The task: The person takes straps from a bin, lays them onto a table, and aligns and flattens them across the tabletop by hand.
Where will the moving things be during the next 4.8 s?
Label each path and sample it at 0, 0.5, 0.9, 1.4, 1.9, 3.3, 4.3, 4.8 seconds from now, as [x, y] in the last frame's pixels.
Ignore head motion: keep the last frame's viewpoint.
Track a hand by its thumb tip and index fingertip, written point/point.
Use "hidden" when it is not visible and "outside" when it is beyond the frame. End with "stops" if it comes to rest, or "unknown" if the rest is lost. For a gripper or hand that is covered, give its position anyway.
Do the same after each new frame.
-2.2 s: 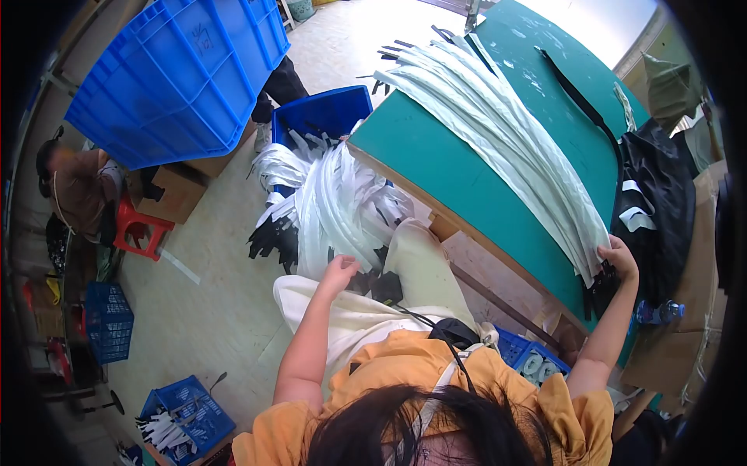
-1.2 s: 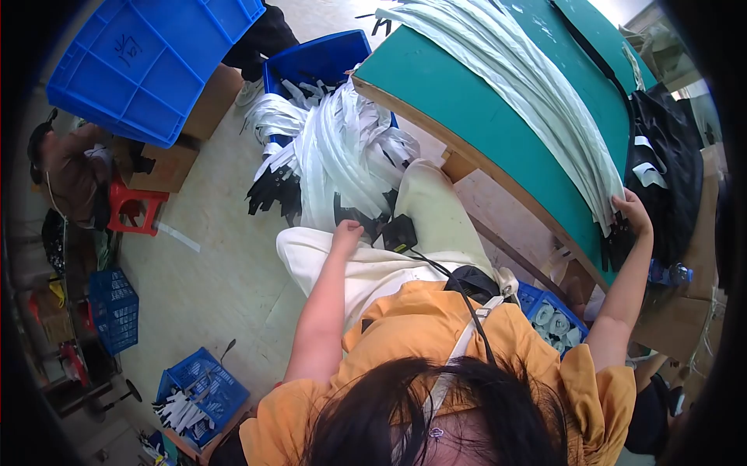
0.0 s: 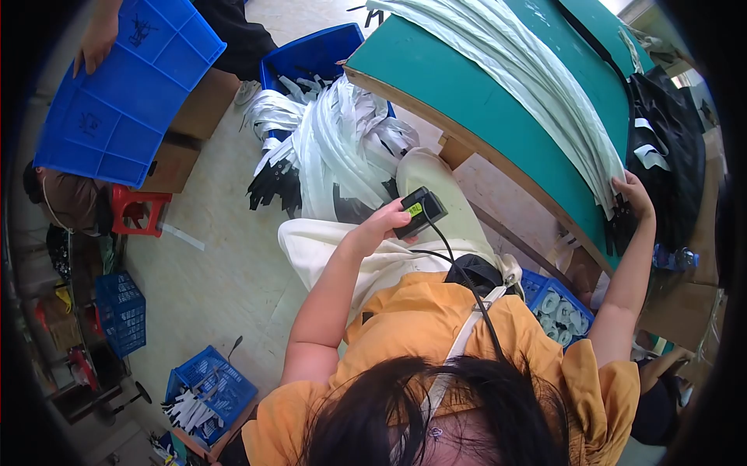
small black box device with fan and cable: [418, 212] [452, 250] [472, 261] [469, 237] [467, 236] [458, 232] stops
white straps with black tips: hidden hidden hidden hidden hidden [338, 134] [526, 76] hidden
left hand: [407, 218]/[422, 205] [457, 280]/[435, 230] [477, 291]/[454, 242] [474, 267]/[445, 224] [476, 261]/[474, 210] [340, 125]/[346, 127] [319, 95]/[313, 94] [353, 167]/[330, 165]
right hand: [613, 177]/[608, 172] [614, 179]/[609, 172] [613, 180]/[608, 172] [613, 180]/[608, 172] [617, 186]/[614, 179] [353, 163]/[360, 152] [611, 178]/[613, 167] [464, 163]/[465, 153]

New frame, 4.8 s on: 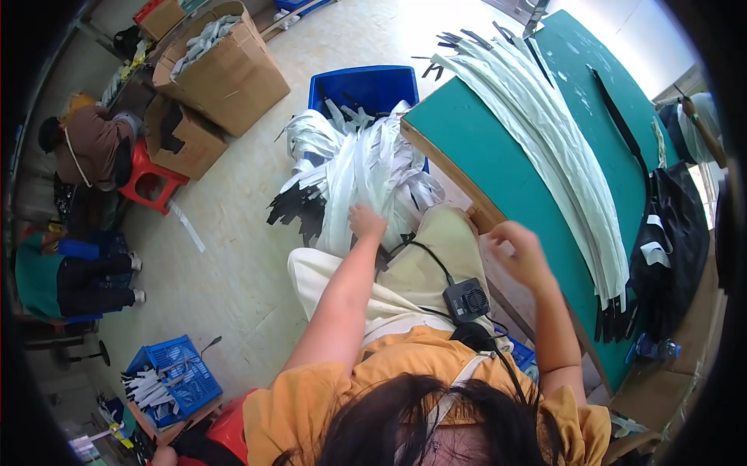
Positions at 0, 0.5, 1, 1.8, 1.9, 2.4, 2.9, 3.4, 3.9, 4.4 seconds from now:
white straps with black tips: [369, 181] [383, 171] [407, 171] [533, 123] [568, 104] [567, 150] [552, 139] stops
white straps with black tips: hidden hidden hidden hidden hidden hidden hidden [354, 172] [340, 172] [417, 189]
left hand: [381, 214]/[359, 207] [390, 166]/[402, 177] [418, 209]/[431, 204] [402, 34]/[423, 38] outside/[462, 8] [433, 129]/[425, 117] [450, 94]/[449, 86] [348, 224]/[325, 218] [320, 196]/[324, 200] [376, 143]/[386, 138]
right hand: [493, 246]/[496, 237] [412, 217]/[420, 201] [430, 205]/[428, 208] [615, 265]/[611, 249] [632, 268]/[630, 250] [629, 276]/[627, 266] [603, 217]/[622, 190] [572, 164]/[584, 142] [455, 237]/[458, 208] [489, 261]/[490, 249]

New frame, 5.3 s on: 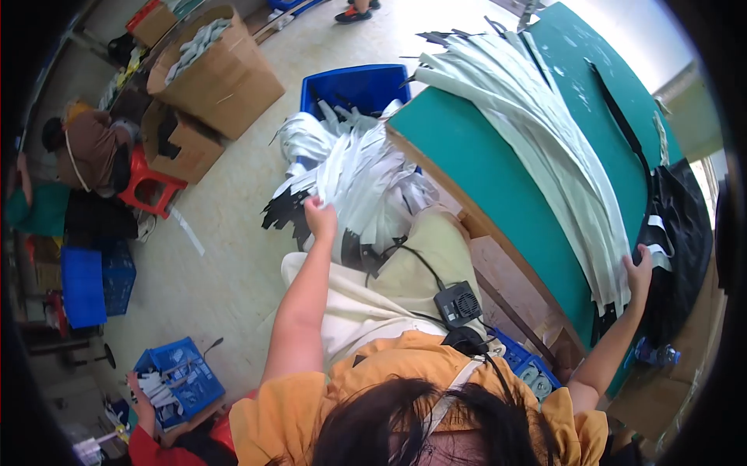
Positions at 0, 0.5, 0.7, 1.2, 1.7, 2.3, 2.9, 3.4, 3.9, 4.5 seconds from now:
white straps with black tips: hidden hidden hidden [339, 185] [348, 188] [384, 204] [398, 208] [385, 224] [591, 127] [564, 157]
left hand: [330, 203]/[317, 198] [330, 231]/[313, 221] [317, 220]/[307, 216] [350, 230]/[331, 216] [346, 195]/[355, 197] [371, 237]/[379, 238] [394, 242]/[402, 242] [288, 145]/[302, 130] [441, 11]/[435, 31] [371, 217]/[354, 211]
right hand: [629, 257]/[639, 246] [452, 265]/[451, 255] [446, 264]/[445, 255] [421, 290]/[418, 284] [409, 258]/[408, 251] [388, 269]/[388, 270] [385, 268]/[383, 259] [480, 343]/[464, 314] [636, 291]/[632, 271] [616, 230]/[623, 223]

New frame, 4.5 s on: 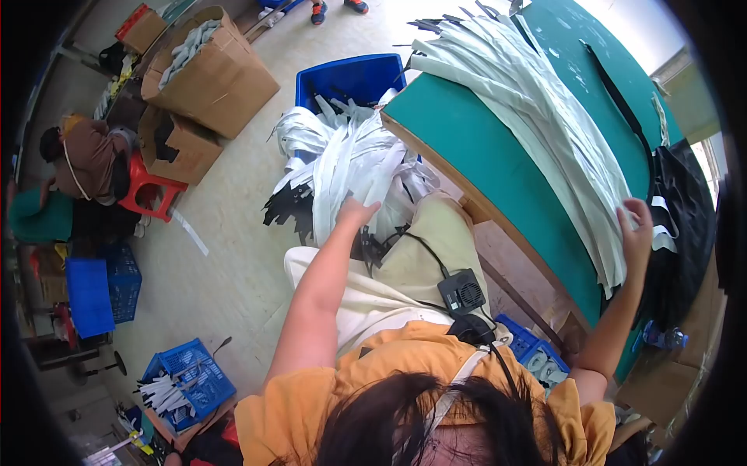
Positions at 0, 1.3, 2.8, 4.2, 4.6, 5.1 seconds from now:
white straps with black tips: [379, 177] [409, 188] [407, 192] [403, 199] [416, 222] [522, 128]
left hand: [371, 206]/[354, 201] [381, 234]/[375, 233] [352, 233]/[344, 236] [398, 252]/[393, 255] [397, 189]/[417, 187] [397, 13]/[414, 11]
right hand: [619, 210]/[626, 203] [413, 234]/[404, 237] [410, 235]/[403, 240] [409, 240]/[403, 242] [455, 323]/[458, 322] [659, 306]/[653, 295]

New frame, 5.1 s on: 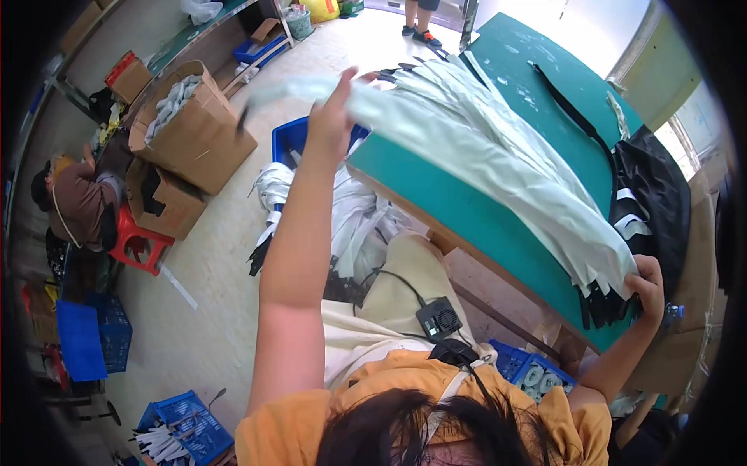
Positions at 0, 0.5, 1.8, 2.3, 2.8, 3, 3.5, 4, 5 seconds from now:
white straps with black tips: [467, 157] [538, 147] [506, 139] [506, 139] hidden hidden hidden hidden hidden
white straps with black tips: hidden hidden hidden [348, 221] [364, 231] [355, 244] [434, 221] [532, 148] [505, 140]
left hand: [345, 76]/[360, 71] [381, 225]/[383, 220] [330, 240]/[327, 244] [344, 250]/[338, 252] [355, 282]/[369, 299] [341, 256]/[378, 253] [277, 146]/[296, 135] [469, 194]/[474, 166] [299, 256]/[289, 254]
right hand: [630, 282]/[622, 275] [624, 254]/[621, 255] [387, 269]/[388, 270] [388, 270]/[389, 270] [370, 278]/[371, 278] [363, 318]/[361, 316] [599, 321]/[594, 315] [606, 257]/[605, 254] [389, 287]/[390, 283]

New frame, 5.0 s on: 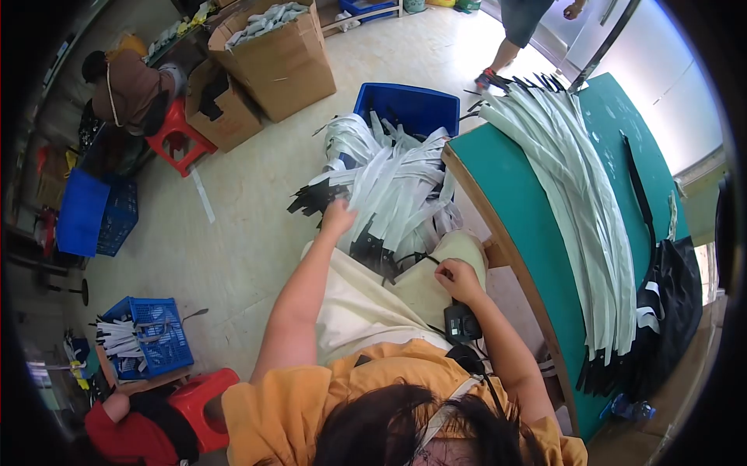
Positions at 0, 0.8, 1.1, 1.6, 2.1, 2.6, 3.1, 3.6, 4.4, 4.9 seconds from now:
white straps with black tips: hidden hidden hidden hidden [372, 183] [416, 214] [417, 219] [411, 217] [405, 213] [416, 210]
left hand: [354, 212]/[344, 206] [347, 227]/[342, 223] [353, 205]/[348, 205] [358, 225]/[347, 213] [367, 194]/[369, 195] [419, 227]/[425, 228] [420, 233]/[427, 232] [412, 251]/[414, 258] [410, 253]/[411, 258] [407, 257]/[405, 261]

